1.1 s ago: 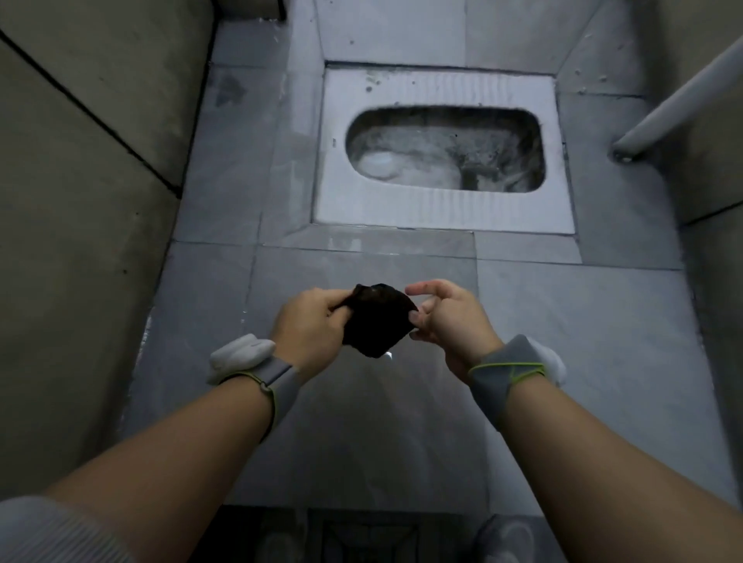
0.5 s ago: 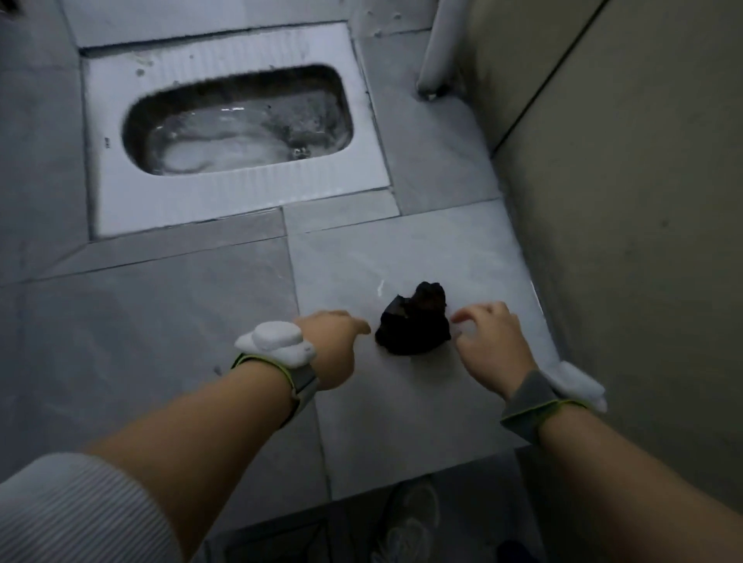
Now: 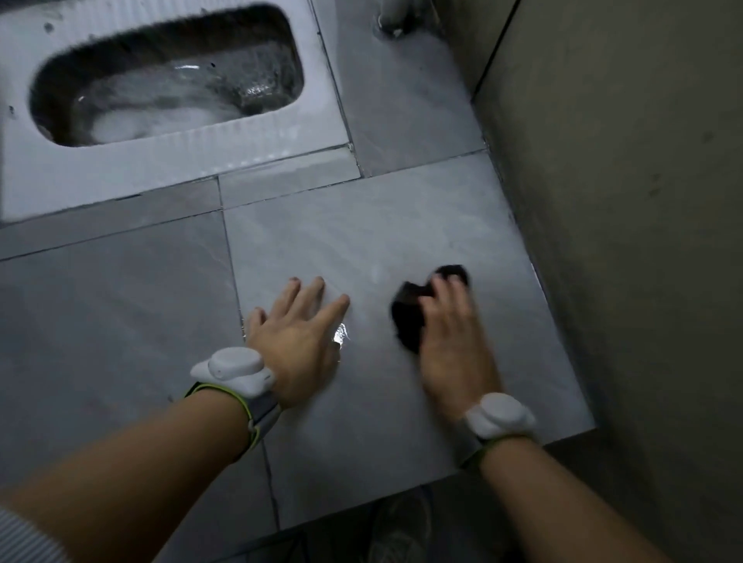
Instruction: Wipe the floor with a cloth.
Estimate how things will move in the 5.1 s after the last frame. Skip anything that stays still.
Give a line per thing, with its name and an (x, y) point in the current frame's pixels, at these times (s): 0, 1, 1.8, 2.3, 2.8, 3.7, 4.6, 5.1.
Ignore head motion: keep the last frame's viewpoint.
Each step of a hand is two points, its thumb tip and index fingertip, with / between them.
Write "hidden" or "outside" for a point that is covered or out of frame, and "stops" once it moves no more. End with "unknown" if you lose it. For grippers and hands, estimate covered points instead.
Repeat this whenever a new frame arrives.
dark cloth: (427, 306) (456, 210) (53, 244) (218, 203) outside (400, 370) (284, 438) (101, 342)
left hand: (338, 339)/(344, 289) (295, 294)/(289, 251) (27, 336)/outside outside outside (122, 427)/(134, 375) (59, 495)/(63, 434) outside
right hand: (430, 326)/(426, 299) (425, 223)/(450, 189) (27, 266)/(50, 245) (193, 207)/(233, 182) outside (361, 373)/(405, 344) (234, 451)/(267, 404) (59, 364)/(94, 318)

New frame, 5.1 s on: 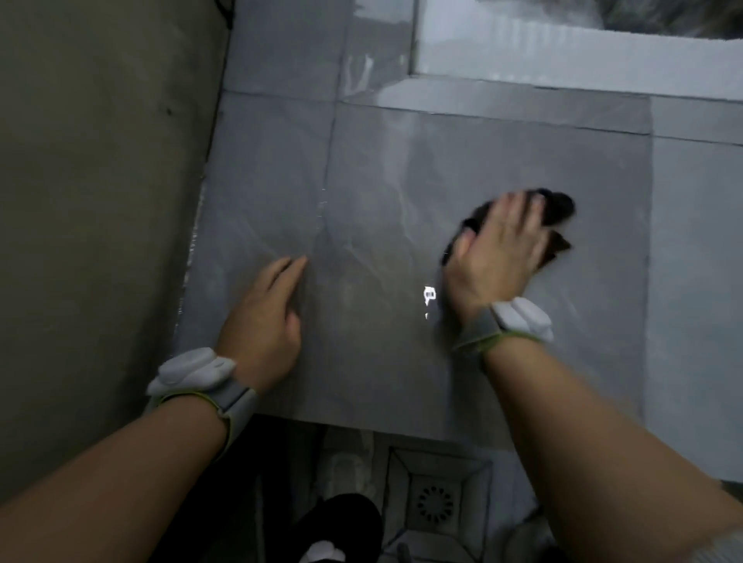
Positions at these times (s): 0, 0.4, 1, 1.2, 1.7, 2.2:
dark cloth: (514, 229) (272, 308) (616, 379) (723, 433) hidden hidden
left hand: (284, 311)/(296, 260) (223, 332)/(231, 291) (560, 420)/(545, 367) (620, 436)/(604, 398) unknown
right hand: (463, 233)/(501, 201) (250, 367)/(236, 322) (590, 409)/(590, 361) (735, 435)/(731, 397) unknown

